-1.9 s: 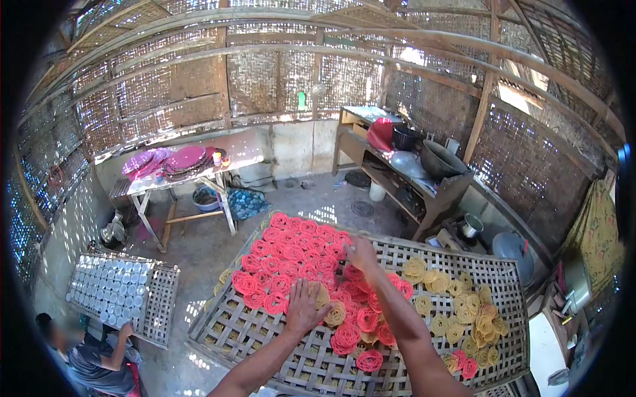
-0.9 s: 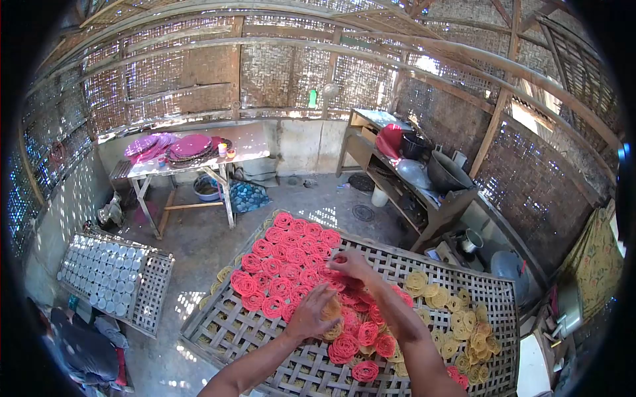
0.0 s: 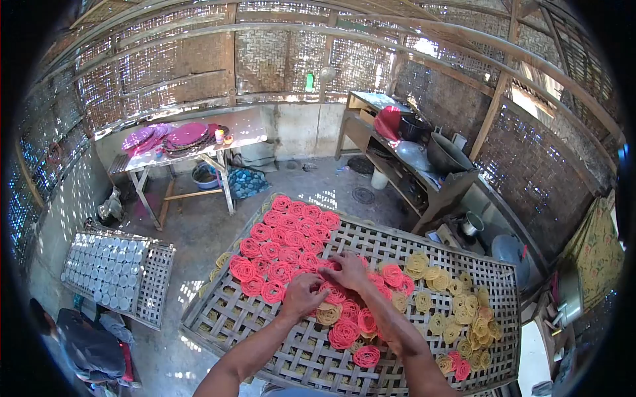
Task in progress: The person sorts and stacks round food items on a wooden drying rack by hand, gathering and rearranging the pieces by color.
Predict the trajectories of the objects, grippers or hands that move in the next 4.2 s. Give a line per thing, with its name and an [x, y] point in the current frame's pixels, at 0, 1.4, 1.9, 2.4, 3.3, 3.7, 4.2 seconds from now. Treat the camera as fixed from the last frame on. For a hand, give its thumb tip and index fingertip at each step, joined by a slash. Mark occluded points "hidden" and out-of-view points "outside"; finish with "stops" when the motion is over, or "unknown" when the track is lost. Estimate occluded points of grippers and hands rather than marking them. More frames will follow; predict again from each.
bunch of red spiral crackers: [338, 270] [345, 263] [343, 274] [347, 277] [349, 271] [352, 273] [347, 266]
red spiral cracker: hidden [329, 285] [311, 286] [319, 286] [325, 287] [329, 281] [333, 289]
left hand: [327, 292]/[321, 282] [328, 287]/[329, 279] [312, 288]/[312, 271] [314, 292]/[316, 275] [316, 287]/[312, 261] [320, 293]/[317, 276] [301, 257]/[297, 258]
right hand: [321, 270]/[331, 259] [357, 257]/[354, 258] [353, 261]/[347, 262] [355, 263]/[347, 270] [367, 254]/[367, 260] [366, 258]/[371, 258] [350, 267]/[359, 258]

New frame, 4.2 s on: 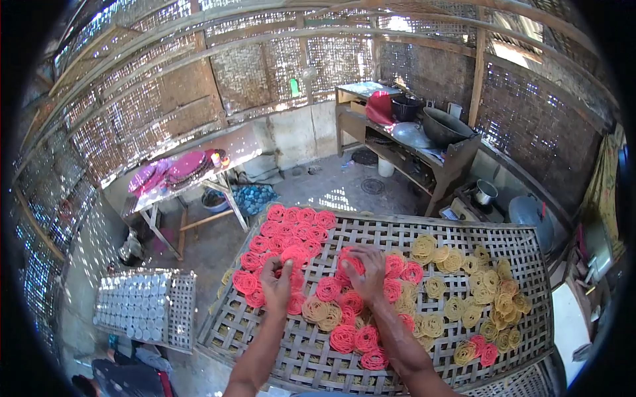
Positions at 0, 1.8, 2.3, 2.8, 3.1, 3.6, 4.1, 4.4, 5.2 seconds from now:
yellow spiral cracker: [314, 309] [314, 309] [314, 309] [314, 309] [314, 309] [334, 296] [362, 290] [370, 279] hidden

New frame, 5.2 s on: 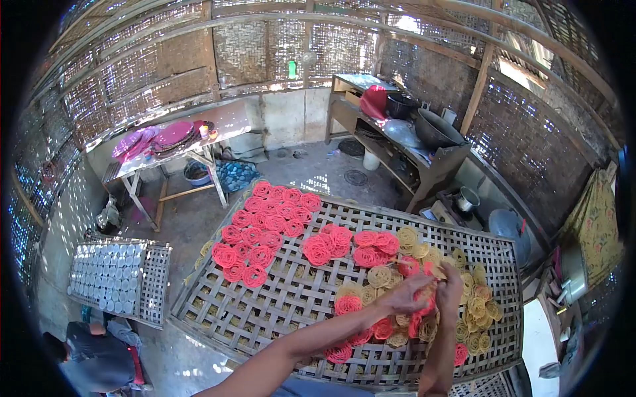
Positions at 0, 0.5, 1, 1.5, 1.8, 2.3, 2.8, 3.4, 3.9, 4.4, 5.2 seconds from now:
bunch of red spiral crackers: [327, 244] [336, 242] [397, 273] hidden hidden hidden hidden hidden hidden hidden hidden
red spiral cracker: [262, 189] [262, 189] [262, 189] [262, 189] [263, 187] [264, 184] [265, 181] [244, 173] [276, 194] [276, 190] [284, 181]
left hand: [427, 303]/[432, 278] [333, 246]/[321, 228] [395, 277]/[396, 256] [269, 200]/[256, 186] [262, 195]/[264, 181] [259, 181]/[260, 175] [270, 184]/[269, 182] [242, 170]/[240, 166] [281, 195]/[270, 191] [277, 190]/[274, 186] [293, 185]/[289, 184]
right hand: [441, 284]/[442, 264] [354, 306]/[382, 273] [399, 300]/[406, 285] [397, 295]/[403, 282] [395, 290]/[403, 280] stops

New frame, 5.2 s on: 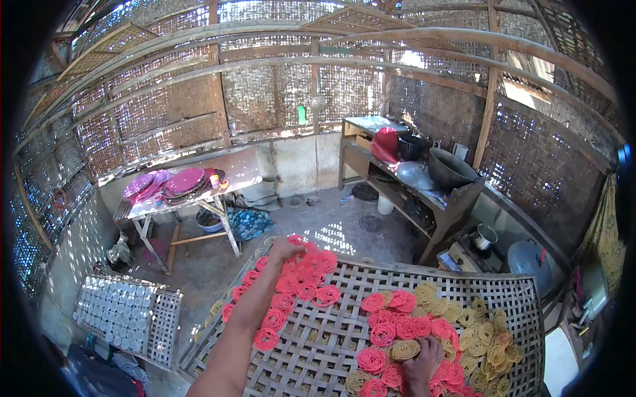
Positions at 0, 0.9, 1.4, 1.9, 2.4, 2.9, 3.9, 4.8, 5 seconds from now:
red spiral cracker: [295, 243] [313, 306] [313, 297] [308, 299] [308, 301] [324, 306] hidden hidden hidden
clump of red spiral crackers: [318, 261] [347, 332] [338, 310] [336, 305] [333, 307] [350, 321] [313, 313] hidden hidden
cluster of red spiral crackers: hidden [383, 312] [354, 317] [348, 323] [348, 331] [375, 342] [346, 343] hidden hidden
left hand: [305, 248]/[300, 246] [333, 317]/[329, 303] [331, 301]/[327, 293] [327, 297]/[322, 293] [326, 297]/[321, 293] [343, 311]/[339, 304] [326, 297]/[334, 296] [269, 268]/[258, 260] [266, 267]/[259, 257]
right hand: [408, 353]/[418, 341] [386, 316]/[388, 306] [363, 311]/[360, 313] [344, 323]/[348, 315] [360, 327]/[354, 329] [364, 322]/[371, 313] [349, 342]/[350, 331] [366, 332]/[369, 318] [368, 329]/[371, 316]

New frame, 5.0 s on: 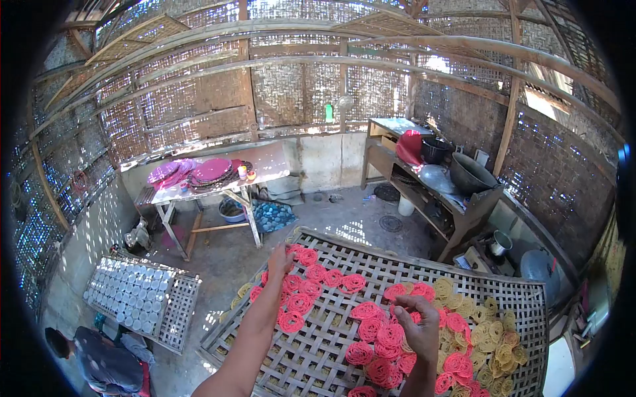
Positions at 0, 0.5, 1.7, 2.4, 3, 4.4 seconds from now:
stack of red spiral crackers: [301, 255] [307, 258] [329, 276] [356, 281] [424, 305] [416, 315]
left hand: [294, 255]/[288, 245] [297, 252]/[300, 244] [335, 272]/[326, 267] [356, 274]/[355, 271] [360, 282]/[366, 289] [351, 338]/[341, 323]
right hand: [396, 310]/[398, 298] [402, 310]/[405, 298] [398, 312]/[402, 301] [401, 309]/[406, 296] [420, 298]/[415, 291] [415, 296]/[414, 289]

